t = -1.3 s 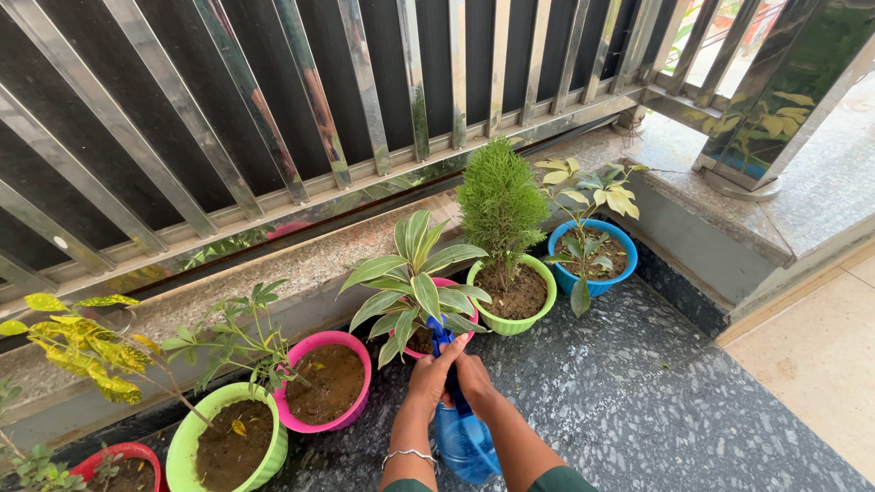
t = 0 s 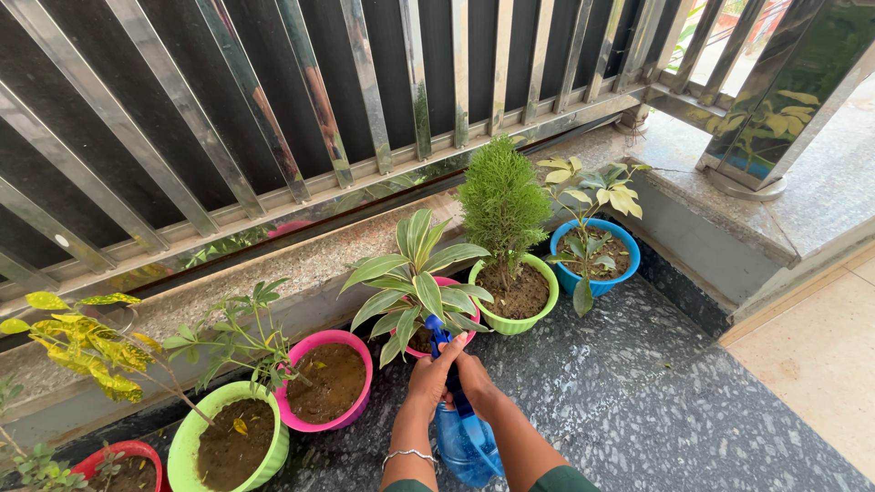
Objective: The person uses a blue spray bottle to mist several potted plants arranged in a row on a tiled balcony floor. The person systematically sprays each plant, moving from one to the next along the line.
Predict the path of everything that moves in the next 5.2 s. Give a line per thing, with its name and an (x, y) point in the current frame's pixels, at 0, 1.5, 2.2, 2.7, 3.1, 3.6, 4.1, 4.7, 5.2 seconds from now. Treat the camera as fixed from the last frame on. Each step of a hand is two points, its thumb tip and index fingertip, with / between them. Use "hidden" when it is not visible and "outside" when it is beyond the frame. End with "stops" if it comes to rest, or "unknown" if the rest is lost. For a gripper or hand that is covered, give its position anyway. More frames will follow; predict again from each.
blue spray bottle: (462, 422) (460, 424) (407, 453) (403, 441) (364, 449) (353, 458) (349, 462) (354, 458) (259, 457)
left hand: (461, 338)/(457, 366) (451, 338)/(447, 369) (371, 384)/(367, 407) (383, 375)/(378, 398) (360, 388)/(365, 414) (340, 394)/(350, 417) (332, 397)/(341, 413) (332, 390)/(332, 414) (215, 352)/(231, 397)
right hand: (445, 343)/(442, 377) (446, 346)/(441, 375) (372, 390)/(373, 408) (386, 378)/(373, 391) (357, 387)/(359, 417) (341, 393)/(346, 428) (329, 399)/(332, 426) (321, 390)/(323, 420) (220, 357)/(214, 394)

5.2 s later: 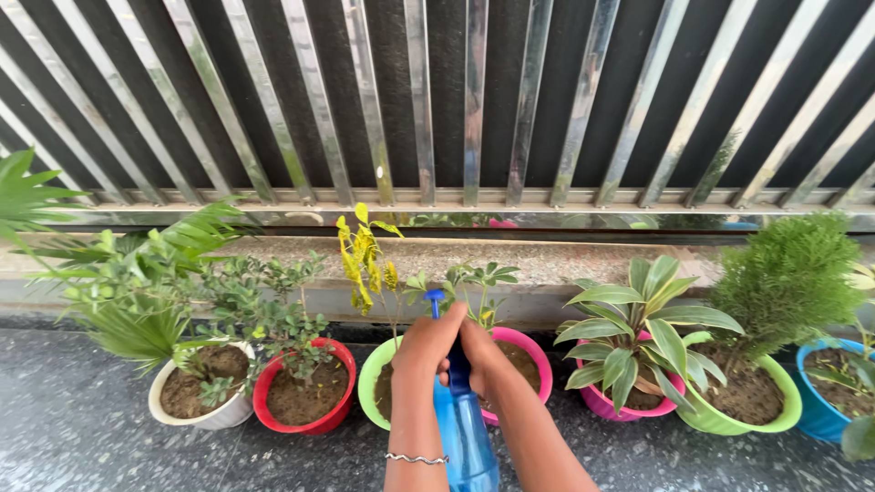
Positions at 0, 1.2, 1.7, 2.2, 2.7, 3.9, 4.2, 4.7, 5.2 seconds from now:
blue spray bottle: (458, 410) outside (431, 474) (452, 444) (425, 428) (426, 430) (426, 431) (427, 433) (433, 437)
left hand: (464, 305)/(450, 347) (471, 385)/(480, 398) (439, 350)/(427, 370) (432, 329)/(436, 346) (441, 329)/(434, 340) (440, 330)/(435, 340) (437, 333)/(433, 342) (435, 333)/(431, 342) (448, 336)/(444, 352)
right hand: (451, 309)/(437, 337) (470, 375)/(449, 403) (420, 353)/(408, 383) (416, 350)/(422, 359) (426, 333)/(422, 363) (427, 332)/(420, 364) (428, 332)/(419, 361) (425, 336)/(417, 364) (436, 338)/(429, 367)

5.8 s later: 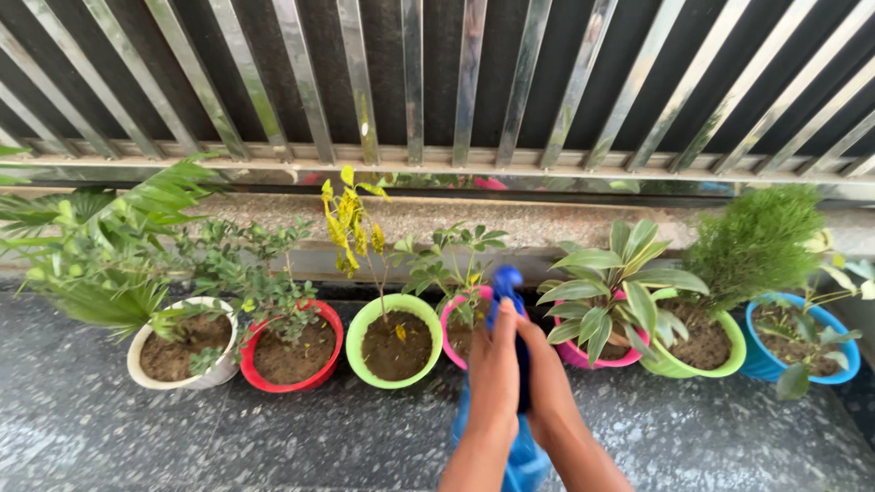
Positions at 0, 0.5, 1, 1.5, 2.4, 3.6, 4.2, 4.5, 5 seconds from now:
blue spray bottle: (511, 410) (514, 411) (484, 395) (485, 393) (485, 391) (490, 389) (509, 391) (498, 395) (488, 407)
left hand: (505, 310)/(512, 321) (503, 334)/(503, 353) (509, 332)/(509, 349) (509, 324)/(509, 345) (516, 323)/(514, 338) (519, 322)/(520, 332) (495, 312)/(504, 335) (488, 319)/(495, 342) (476, 313)/(487, 344)
right hand: (523, 318)/(498, 324) (524, 332)/(492, 348) (519, 334)/(496, 353) (517, 328)/(496, 355) (516, 323)/(496, 351) (520, 325)/(496, 348) (518, 325)/(489, 345) (509, 324)/(480, 333) (481, 329)/(468, 372)

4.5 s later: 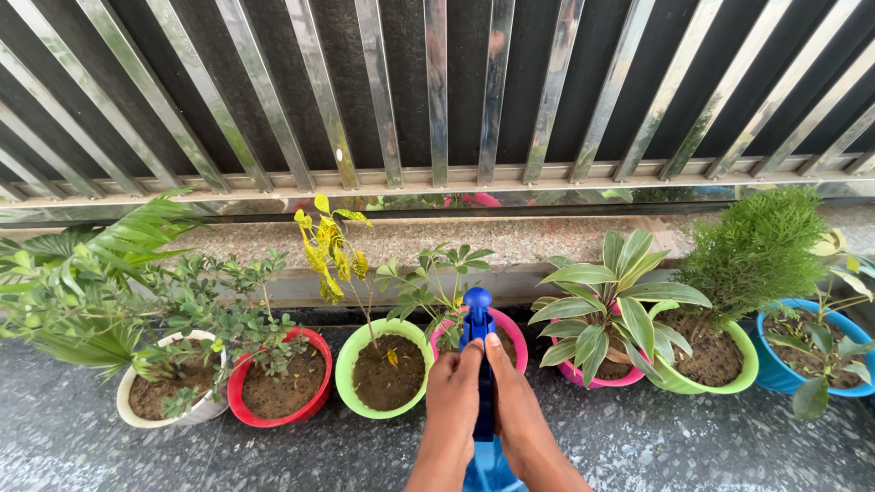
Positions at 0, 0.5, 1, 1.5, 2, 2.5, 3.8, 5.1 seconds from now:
blue spray bottle: (487, 424) (477, 437) (418, 459) (398, 477) (352, 475) (297, 461) outside (364, 439)
left hand: (475, 342)/(483, 366) (461, 336)/(474, 368) (414, 361)/(426, 387) (357, 353)/(380, 372) (296, 362)/(323, 383) (264, 363)/(290, 384) (281, 389)/(303, 400) (323, 353)/(334, 365)
right hand: (495, 347)/(467, 357) (466, 353)/(457, 398) (437, 374)/(428, 384) (374, 406)/(376, 362) (321, 413)/(316, 371) (297, 415)/(293, 367) (286, 439)/(291, 405) (325, 343)/(327, 362)

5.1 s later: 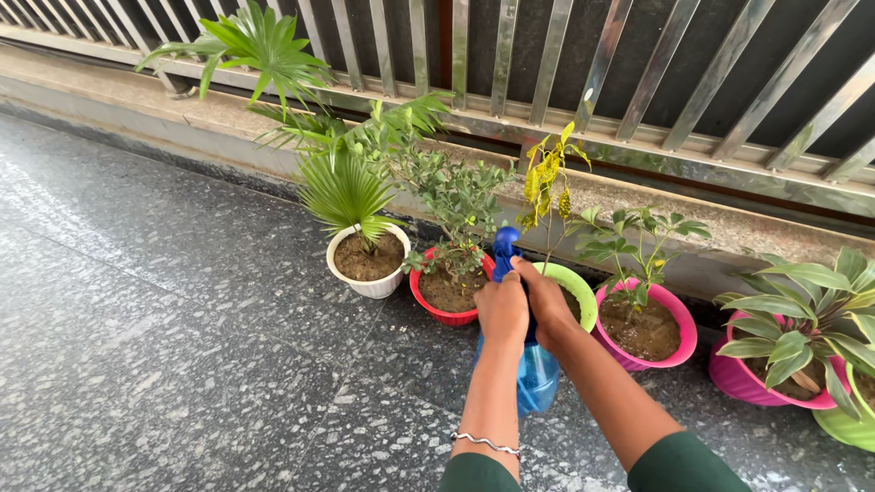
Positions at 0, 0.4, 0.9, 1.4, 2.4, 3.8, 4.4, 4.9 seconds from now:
blue spray bottle: (526, 353) (520, 363) (479, 347) (484, 348) (438, 352) (394, 328) (473, 388) (455, 367)
left hand: (512, 268)/(508, 284) (502, 262)/(500, 275) (514, 251)/(484, 278) (498, 268)/(484, 281) (443, 290)/(443, 294) (390, 301)/(382, 304) (463, 362)/(440, 348) (492, 337)/(463, 324)
right hand: (516, 260)/(506, 278) (490, 275)/(485, 297) (484, 243)/(475, 275) (475, 263)/(473, 283) (417, 296)/(414, 308) (378, 294)/(377, 309) (483, 341)/(469, 352) (470, 326)/(456, 344)

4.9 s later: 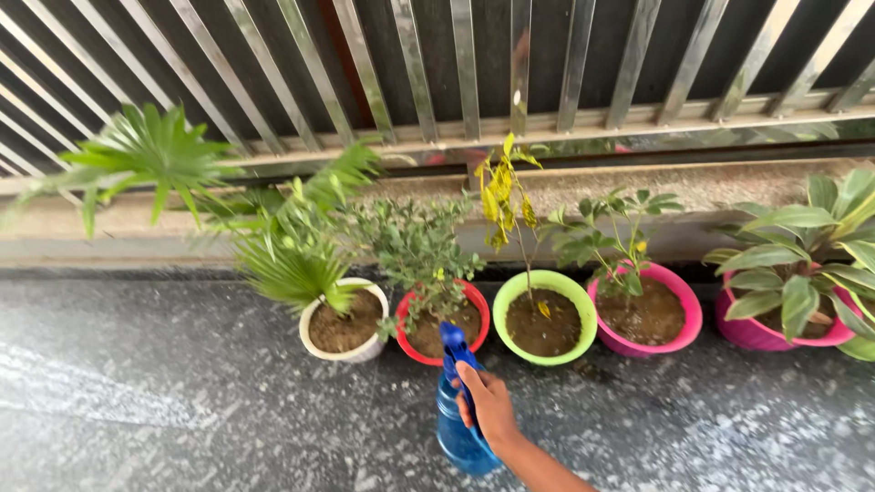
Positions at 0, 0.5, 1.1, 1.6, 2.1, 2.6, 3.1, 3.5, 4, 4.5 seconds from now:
blue spray bottle: (462, 414) (465, 406) (477, 413) (494, 415) (497, 405) (489, 395) (493, 403) (498, 398) (498, 397) (501, 386)
left hand: (486, 402)/(452, 390) (438, 359)/(421, 365) (485, 328)/(464, 372) (464, 320)/(465, 367) (473, 311)/(478, 330) (471, 317)/(471, 329) (466, 322)/(464, 324) (467, 321)/(468, 327) (469, 321)/(468, 323) (485, 317)/(488, 320)
right hand: (465, 366)/(456, 388) (467, 355)/(460, 379) (467, 347)/(461, 378) (461, 329)/(458, 363) (459, 311)/(459, 342) (458, 317)/(452, 342) (456, 323)/(454, 351) (463, 324)/(459, 344) (465, 324)/(460, 344) (477, 318)/(473, 344)

